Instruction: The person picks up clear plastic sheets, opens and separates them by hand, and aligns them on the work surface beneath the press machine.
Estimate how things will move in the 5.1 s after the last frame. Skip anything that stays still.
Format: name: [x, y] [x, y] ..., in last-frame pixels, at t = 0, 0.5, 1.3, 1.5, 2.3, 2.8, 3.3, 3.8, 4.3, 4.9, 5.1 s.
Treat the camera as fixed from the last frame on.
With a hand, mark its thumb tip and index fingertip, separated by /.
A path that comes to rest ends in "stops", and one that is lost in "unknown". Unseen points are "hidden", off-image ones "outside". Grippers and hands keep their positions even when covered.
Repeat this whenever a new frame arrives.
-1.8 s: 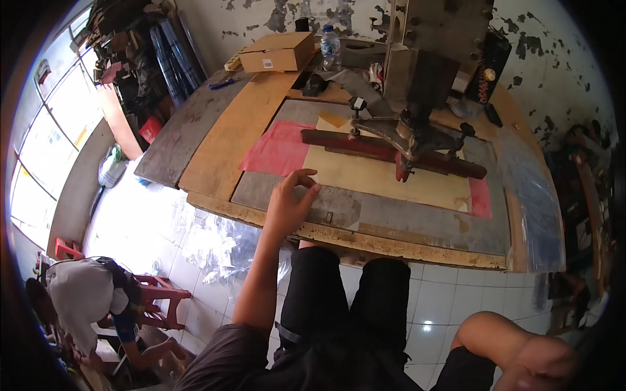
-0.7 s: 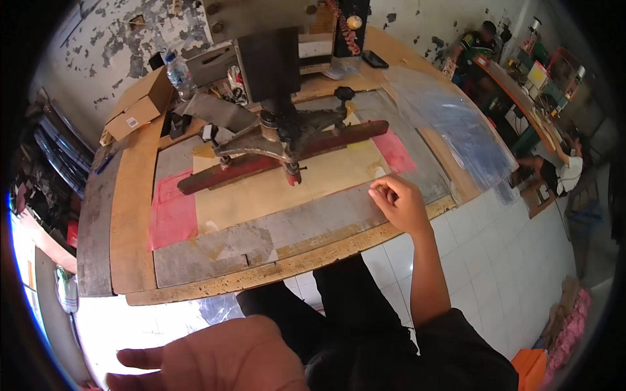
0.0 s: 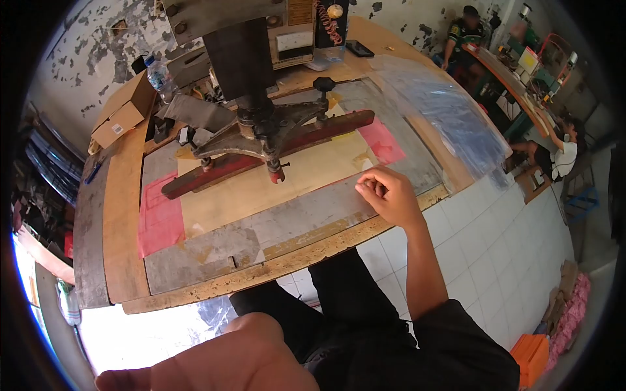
clear plastic sheet: hidden hidden [443, 114] [448, 115] [482, 124] [504, 232] [443, 254] [464, 209] [495, 208] [499, 213] [492, 213]
right hand: [359, 188]/[364, 185] [361, 188]/[366, 185] [458, 143]/[465, 135] [462, 142]/[464, 136] [571, 114]/[563, 104] [599, 229]/[597, 207] [543, 200]/[527, 187] [576, 136]/[571, 94] unknown

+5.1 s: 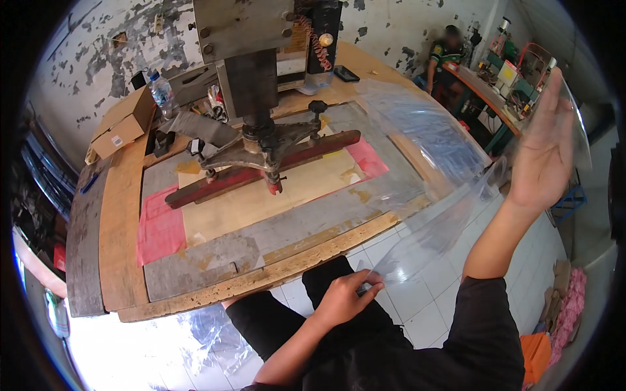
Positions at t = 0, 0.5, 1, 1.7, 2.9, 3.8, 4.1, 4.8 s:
clear plastic sheet: [465, 200] [366, 237] [307, 230] [295, 241] [287, 242] [302, 237] stops
left hand: [380, 287]/[375, 282] [237, 276]/[220, 292] [219, 255]/[208, 256] [211, 254]/[205, 255] [202, 255]/[203, 247] stops
right hand: [569, 125]/[559, 83] [508, 119]/[497, 110] [405, 162]/[408, 152] [396, 163]/[399, 159] unknown

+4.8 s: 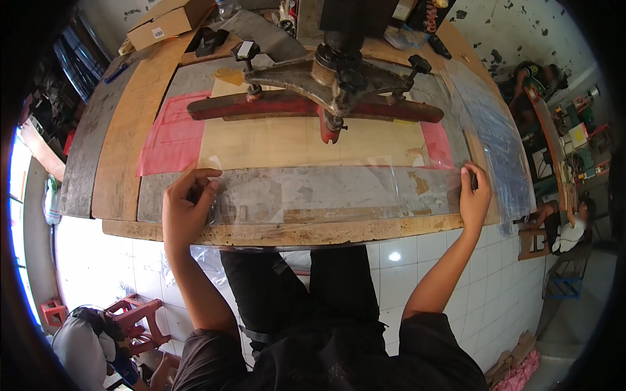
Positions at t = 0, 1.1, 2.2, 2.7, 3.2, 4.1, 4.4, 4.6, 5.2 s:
clear plastic sheet: [340, 207] [340, 207] [329, 218] outside outside [279, 8] [261, 11] outside outside
left hand: [212, 187]/[214, 176] [213, 186]/[214, 177] [232, 206]/[229, 202] unknown

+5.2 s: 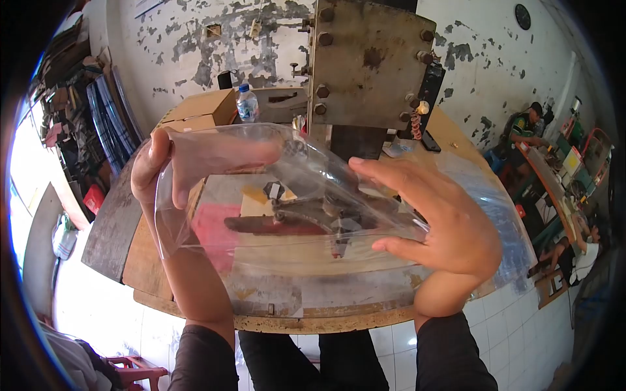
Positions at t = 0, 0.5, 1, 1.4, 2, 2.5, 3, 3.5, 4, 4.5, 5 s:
clear plastic sheet: [289, 200] [302, 229] [316, 233] [338, 246] [350, 240] [350, 240] [350, 245] [331, 224] [322, 219] [356, 234] [352, 239]
left hand: [144, 132]/[232, 140] [212, 176]/[236, 243] [263, 191]/[280, 227] [359, 273]/[336, 257] [381, 269]/[351, 256] [383, 271]/[350, 255] [373, 259]/[349, 243] [288, 102]/[351, 130] [277, 99]/[349, 112] [328, 187]/[364, 138] [346, 211]/[370, 152]
right hand: [382, 251]/[362, 162] [363, 246]/[341, 167] [355, 245]/[342, 177] [360, 237]/[349, 173] [375, 233]/[348, 181] [367, 231]/[346, 182] [371, 232]/[356, 174] [368, 270]/[370, 149] [396, 219]/[388, 133] [392, 235]/[399, 152] [413, 222]/[402, 170]

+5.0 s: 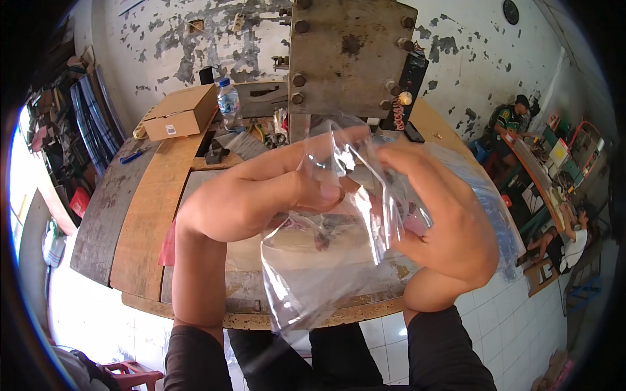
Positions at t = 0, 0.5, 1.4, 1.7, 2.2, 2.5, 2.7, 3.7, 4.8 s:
clear plastic sheet: [333, 230] [343, 241] [349, 251] [356, 251] [364, 246] [371, 246] [359, 241] [398, 217] [351, 181]
left hand: [325, 200]/[350, 140] [339, 168]/[337, 181] [358, 201]/[361, 185] [368, 209]/[371, 191] [360, 204]/[374, 175] [355, 211]/[367, 186] [343, 201]/[350, 171] [311, 210]/[303, 193] [240, 144]/[235, 73]
right hand: [397, 211]/[383, 158] [424, 205]/[394, 193] [375, 251]/[392, 157] [373, 246]/[381, 164] [383, 201]/[389, 156] [380, 190]/[386, 164] [389, 179]/[393, 161] [455, 154]/[453, 142] [467, 118]/[463, 114]

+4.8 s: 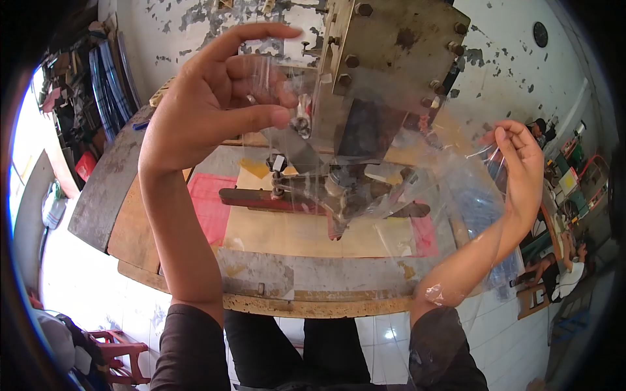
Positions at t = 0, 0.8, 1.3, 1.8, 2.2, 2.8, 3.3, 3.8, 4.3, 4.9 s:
clear plastic sheet: [386, 171] [411, 183] [389, 169] [384, 163] [385, 164] [369, 163] [371, 167] [371, 165] [367, 167] [365, 160]
left hand: [284, 114]/[289, 42] [310, 140]/[322, 89] [285, 97]/[287, 58] [254, 78]/[260, 48] [255, 80]/[259, 52] [261, 87]/[261, 52] [265, 95]/[266, 66] [263, 97]/[262, 68] [264, 97]/[262, 70] [252, 90]/[250, 52]
right hand: [498, 129]/[493, 125] [518, 122]/[513, 116] [502, 123]/[495, 117] [491, 129]/[478, 123] [495, 130]/[477, 131] [489, 121]/[474, 130] stops

